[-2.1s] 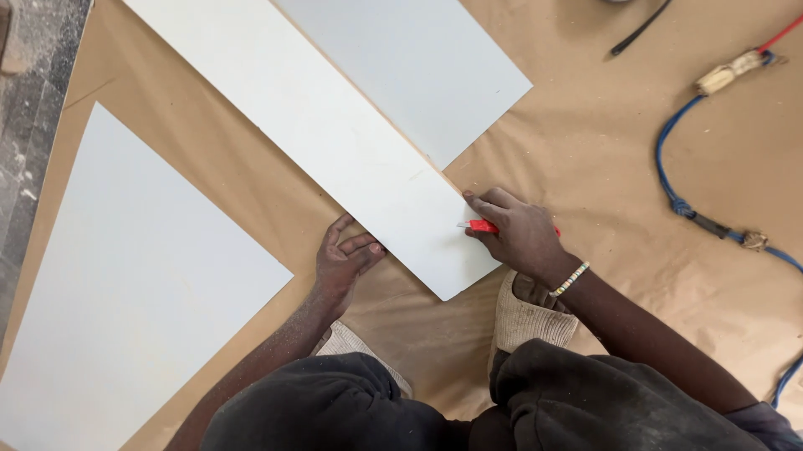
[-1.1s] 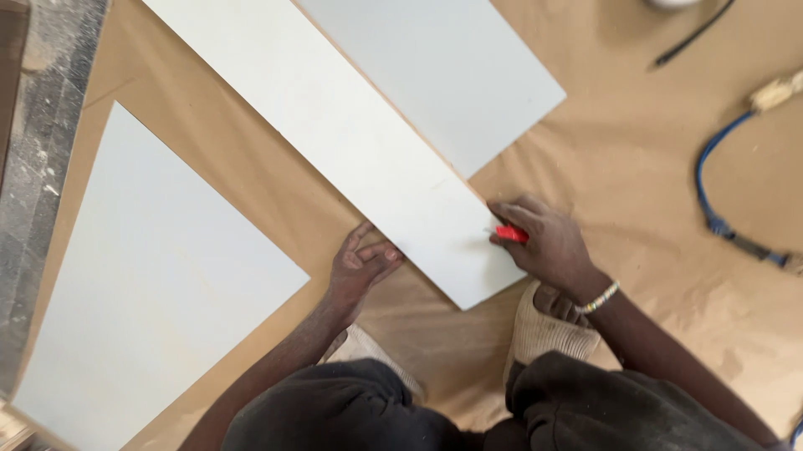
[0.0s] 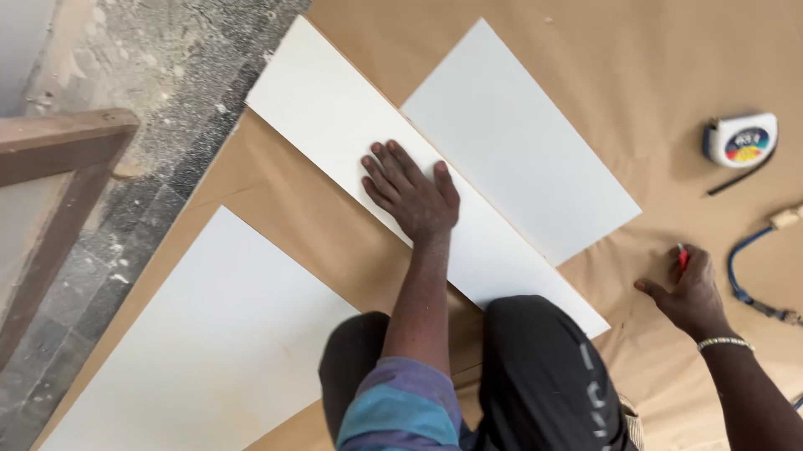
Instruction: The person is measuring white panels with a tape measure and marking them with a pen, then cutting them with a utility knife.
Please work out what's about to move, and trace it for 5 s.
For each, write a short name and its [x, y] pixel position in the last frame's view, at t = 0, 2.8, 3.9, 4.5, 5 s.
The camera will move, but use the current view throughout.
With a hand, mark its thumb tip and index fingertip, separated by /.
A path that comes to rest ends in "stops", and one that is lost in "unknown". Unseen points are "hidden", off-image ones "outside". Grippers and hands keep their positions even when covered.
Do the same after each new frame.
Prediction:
red utility knife: [683, 259] [527, 159] [442, 146] [500, 200] [444, 136]
long white board: [414, 194] [432, 213] [425, 202] [428, 199] [419, 197]
left hand: [437, 163]/[386, 145] [391, 125]/[327, 145] [387, 121]/[330, 121] [388, 116]/[334, 116] [386, 112]/[331, 112]
right hand: [633, 286]/[675, 253] [502, 169]/[496, 151] [451, 150]/[467, 183] [507, 208]/[527, 223] [453, 143]/[467, 165]

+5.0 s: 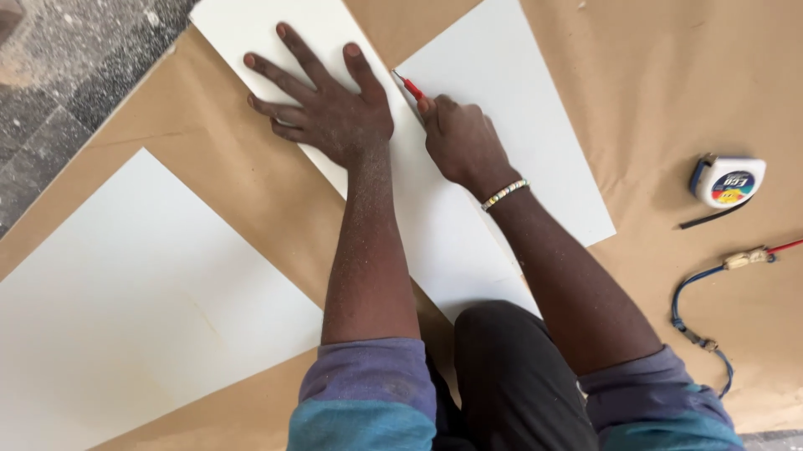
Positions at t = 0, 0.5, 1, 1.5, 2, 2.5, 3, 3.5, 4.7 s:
red utility knife: [414, 90] [474, 189] [547, 296] [414, 93] [425, 101] [560, 318] [428, 129] [547, 306] [709, 259]
long white board: [374, 157] [398, 182] [407, 184] [375, 156] [407, 177] [419, 196] [380, 174] [399, 188] [422, 187]
pale gray rectangular laminate piece: [508, 128] [508, 128] [508, 128] [508, 128] [508, 128] [508, 128] [508, 128] [508, 128] [519, 155]
left hand: [350, 46]/[280, 30] [345, 58]/[279, 52] [345, 54]/[277, 44] [352, 45]/[281, 24] [364, 52]/[297, 40] [362, 63]/[293, 54] [341, 55]/[271, 41] [348, 63]/[286, 44] [597, 210]/[612, 197]
right hand: [422, 101]/[435, 131] [480, 205]/[496, 218] [552, 305]/[566, 318] [422, 103]/[437, 131] [432, 114]/[448, 137] [566, 330]/[580, 340] [434, 142]/[445, 165] [551, 321]/[557, 321] [659, 260]/[683, 242]

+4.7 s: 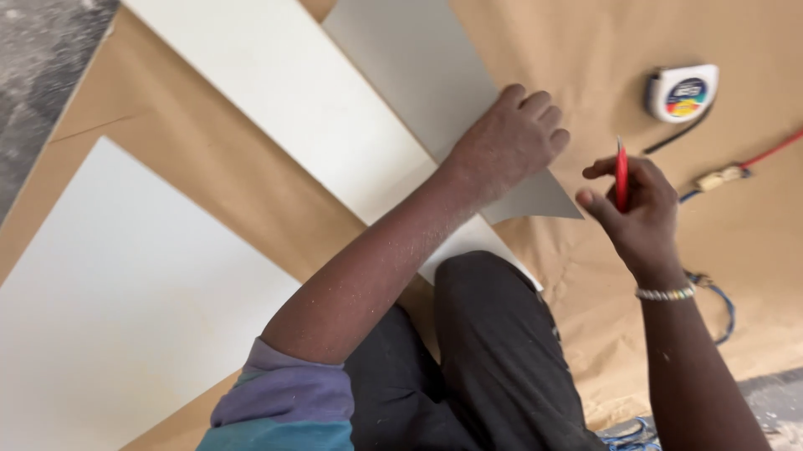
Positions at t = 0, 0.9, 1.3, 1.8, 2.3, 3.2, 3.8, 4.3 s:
red utility knife: [622, 179] [675, 200] [703, 364] [594, 269] [443, 233] [463, 101] [597, 151] [600, 194]
long white board: [320, 113] [320, 113] [320, 113] [397, 122] [282, 139] [187, 205] stops
pale gray rectangular laminate piece: [439, 94] [578, 113] [638, 183] [638, 183] [638, 183] [638, 183] [541, 89] [528, 148]
pale gray rectangular laminate piece: hidden hidden hidden hidden [365, 90] [355, 61] [533, 55] [528, 96]
left hand: [521, 146]/[533, 131] [416, 291]/[392, 258] [418, 374]/[404, 344] [467, 242]/[437, 245] [307, 280]/[344, 264] [404, 195]/[355, 173] [513, 146]/[463, 118] [490, 147]/[470, 134]
right hand: [579, 186]/[600, 167] [642, 200]/[647, 208] [683, 357]/[669, 349] [572, 272]/[566, 250] [423, 248]/[417, 240] [417, 160]/[469, 124] [573, 162]/[618, 142] [557, 200]/[558, 169]

